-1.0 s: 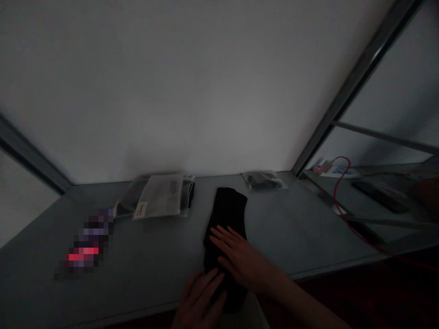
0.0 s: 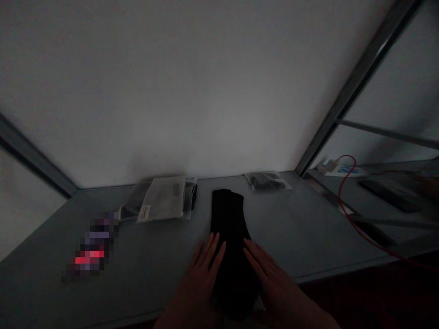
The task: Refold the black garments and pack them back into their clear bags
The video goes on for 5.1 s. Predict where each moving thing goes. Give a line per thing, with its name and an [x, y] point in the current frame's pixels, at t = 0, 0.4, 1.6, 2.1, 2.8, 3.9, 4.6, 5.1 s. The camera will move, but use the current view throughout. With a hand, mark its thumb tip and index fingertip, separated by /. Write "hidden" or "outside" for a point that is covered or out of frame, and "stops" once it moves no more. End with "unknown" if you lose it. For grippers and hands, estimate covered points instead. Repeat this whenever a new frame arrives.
black garment: [233, 253] [233, 256] [232, 263] [233, 264] [234, 267] [231, 267] [231, 265] [233, 263]
left hand: [221, 291]/[227, 245] [214, 289]/[227, 253] [212, 298]/[231, 278] [217, 285]/[220, 276] [221, 300]/[221, 276] [208, 280]/[213, 263] [209, 299]/[227, 267] [216, 269]/[214, 259]
right hand: [254, 302]/[244, 250] [264, 294]/[243, 259] [262, 285]/[249, 271] [263, 279]/[254, 268] [261, 290]/[255, 283] [255, 268]/[242, 258] [263, 300]/[235, 270] [246, 262]/[250, 257]

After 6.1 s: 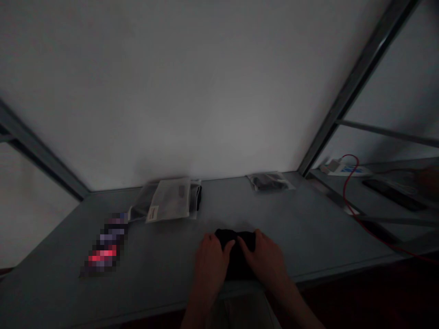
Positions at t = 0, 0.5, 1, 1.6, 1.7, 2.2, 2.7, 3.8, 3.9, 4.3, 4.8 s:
black garment: [237, 254] [235, 226] [224, 218] [232, 205] [233, 204] [234, 203] [250, 208] [249, 213] [249, 213] [241, 207] [240, 208]
clear bag with white label: [170, 199] [170, 199] [170, 199] [171, 200] [169, 201] [168, 205] [209, 206] [220, 215] [221, 215] [215, 211] [216, 211]
left hand: [230, 239]/[219, 241] [235, 205]/[231, 200] [222, 194]/[222, 191] [189, 194]/[182, 192] [187, 195]/[183, 194] [184, 197]/[183, 198] [220, 208]/[222, 205] [235, 209]/[237, 207] [236, 210]/[237, 207] [229, 207]/[231, 205] [229, 205]/[230, 206]
right hand: [241, 237]/[251, 241] [238, 219]/[230, 211] [225, 209]/[220, 208] [231, 197]/[229, 194] [232, 196]/[230, 193] [233, 194]/[229, 194] [242, 194]/[238, 194] [240, 201]/[242, 195] [240, 201]/[242, 196] [240, 210]/[234, 202] [239, 206]/[236, 201]

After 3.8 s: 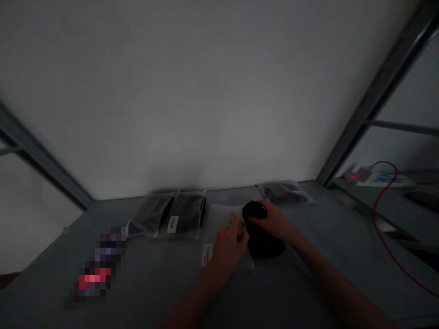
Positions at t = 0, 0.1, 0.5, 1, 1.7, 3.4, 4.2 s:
black garment: [261, 232] [261, 232] [251, 226] [250, 225] [244, 227] [248, 221] [249, 222]
clear bag with white label: [226, 236] [227, 236] [220, 231] [221, 231] [219, 231] [228, 215] [231, 230]
left hand: [243, 228]/[246, 226] [245, 229]/[246, 226] [237, 225]/[239, 223] [237, 222]/[238, 224] [237, 226]/[240, 223] [240, 237]/[240, 244] [256, 246]/[253, 253]
right hand: [250, 217]/[252, 210] [249, 217]/[252, 210] [250, 231]/[243, 219] [248, 223]/[244, 217] [236, 235]/[240, 216] [244, 208]/[245, 209] [242, 212]/[243, 212]

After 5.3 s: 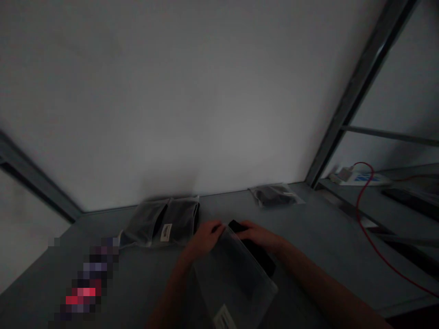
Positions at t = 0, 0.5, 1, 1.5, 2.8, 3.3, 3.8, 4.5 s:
black garment: [248, 254] [241, 251] [239, 250] [240, 230] [230, 223] [239, 212] [237, 217] [234, 225]
clear bag with white label: [233, 279] [226, 267] [223, 259] [224, 243] [219, 225] [229, 203] [234, 216] [230, 231]
left hand: [224, 225]/[224, 234] [220, 215]/[220, 226] [214, 214]/[215, 215] [241, 232]/[233, 235] [239, 236]/[242, 243] [228, 230]/[225, 236] [248, 249]/[246, 253] [250, 245]/[253, 251]
right hand: [230, 238]/[228, 236] [229, 229]/[230, 240] [228, 237]/[225, 237] [234, 215]/[234, 220] [237, 217]/[234, 218] [246, 204]/[243, 201] unknown

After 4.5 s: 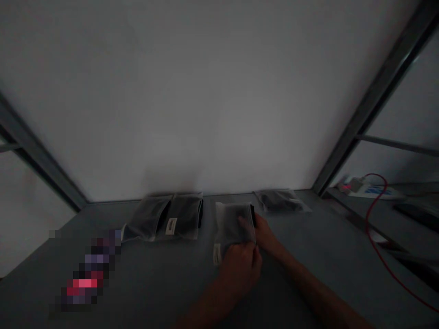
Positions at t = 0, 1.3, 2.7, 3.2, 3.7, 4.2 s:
black garment: [239, 228] [239, 232] [235, 238] [236, 234] [240, 246] [244, 255]
clear bag with white label: [235, 233] [241, 233] [239, 240] [239, 235] [242, 247] [246, 257]
left hand: [255, 250]/[257, 256] [219, 211]/[217, 213] [241, 241]/[229, 216] [241, 243]/[226, 211] [233, 217]/[227, 215] [227, 215]/[228, 224]
right hand: [238, 221]/[238, 217] [241, 238]/[235, 224] [238, 255]/[228, 226] [256, 201]/[252, 204] [246, 209]/[240, 219] [247, 208]/[241, 218]

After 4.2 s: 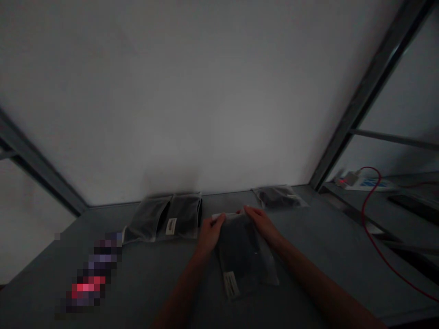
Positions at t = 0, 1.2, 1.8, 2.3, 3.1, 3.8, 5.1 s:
black garment: [242, 251] [240, 250] [233, 241] [234, 234] [225, 227] [225, 223] [218, 217]
clear bag with white label: [244, 253] [242, 252] [234, 241] [234, 234] [227, 227] [227, 223] [220, 218]
left hand: [225, 213]/[227, 222] [225, 215]/[223, 220] [232, 220]/[219, 210] [234, 223]/[222, 216] [228, 221]/[212, 214] [232, 228]/[212, 211] [229, 218]/[228, 207]
right hand: [244, 205]/[239, 215] [245, 209]/[245, 222] [231, 222]/[232, 225] [233, 217]/[235, 222] [232, 226]/[232, 220] [232, 222]/[232, 218] [234, 223]/[236, 209]

